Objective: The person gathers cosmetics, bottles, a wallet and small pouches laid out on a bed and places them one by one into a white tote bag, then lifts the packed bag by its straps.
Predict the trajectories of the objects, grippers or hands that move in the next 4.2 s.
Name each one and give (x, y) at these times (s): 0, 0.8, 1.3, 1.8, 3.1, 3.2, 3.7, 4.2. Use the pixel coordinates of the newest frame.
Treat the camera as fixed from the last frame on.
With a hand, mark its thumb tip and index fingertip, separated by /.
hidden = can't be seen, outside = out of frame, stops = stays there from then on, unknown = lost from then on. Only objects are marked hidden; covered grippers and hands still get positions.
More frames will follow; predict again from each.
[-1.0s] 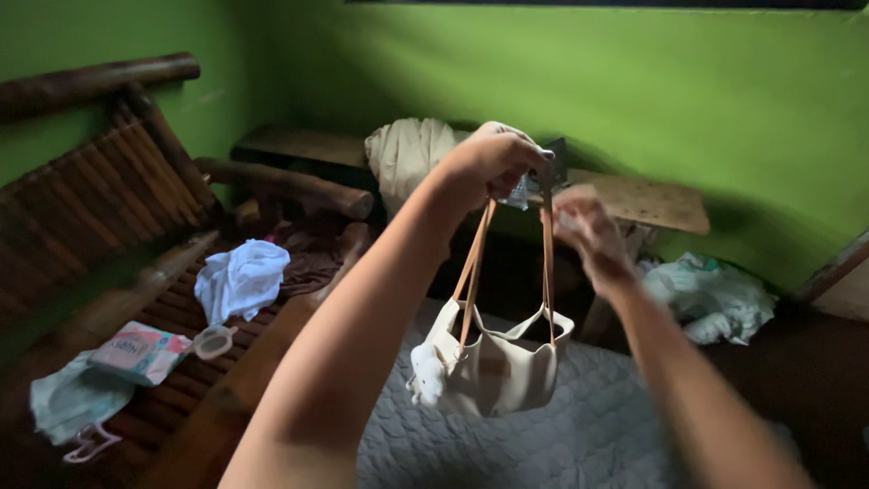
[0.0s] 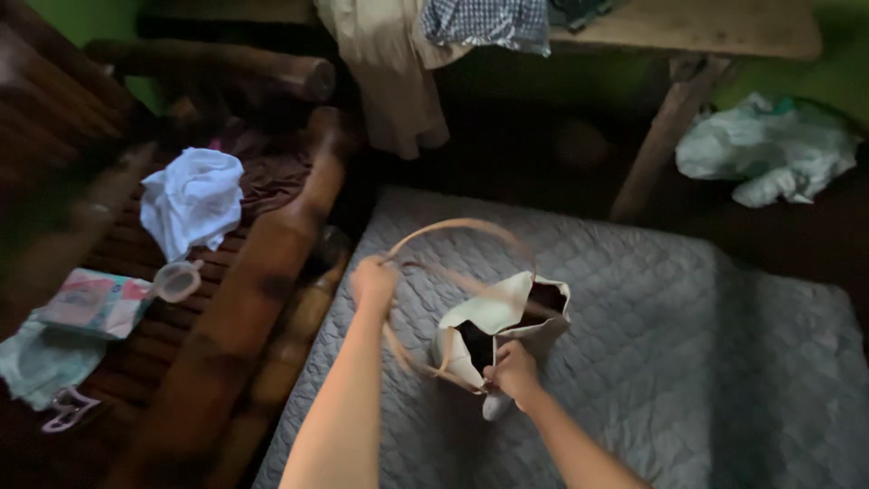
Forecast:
white tote bag with tan straps: (500, 337) (507, 337) (507, 329) (509, 332) (537, 346) (571, 325) (569, 272) (816, 291)
left hand: (404, 260)/(397, 255) (485, 323)/(491, 315) (504, 388)/(493, 385) (478, 337)/(480, 336) (465, 289)/(452, 325) (410, 277)/(426, 266) (493, 257)/(531, 248) (689, 272)/(735, 264)
right hand: (479, 364)/(496, 346) (565, 316)/(567, 335) (610, 325)/(622, 313) (478, 362)/(497, 345) (635, 325)/(616, 316) (702, 296)/(673, 293) (659, 209)/(640, 207) outside

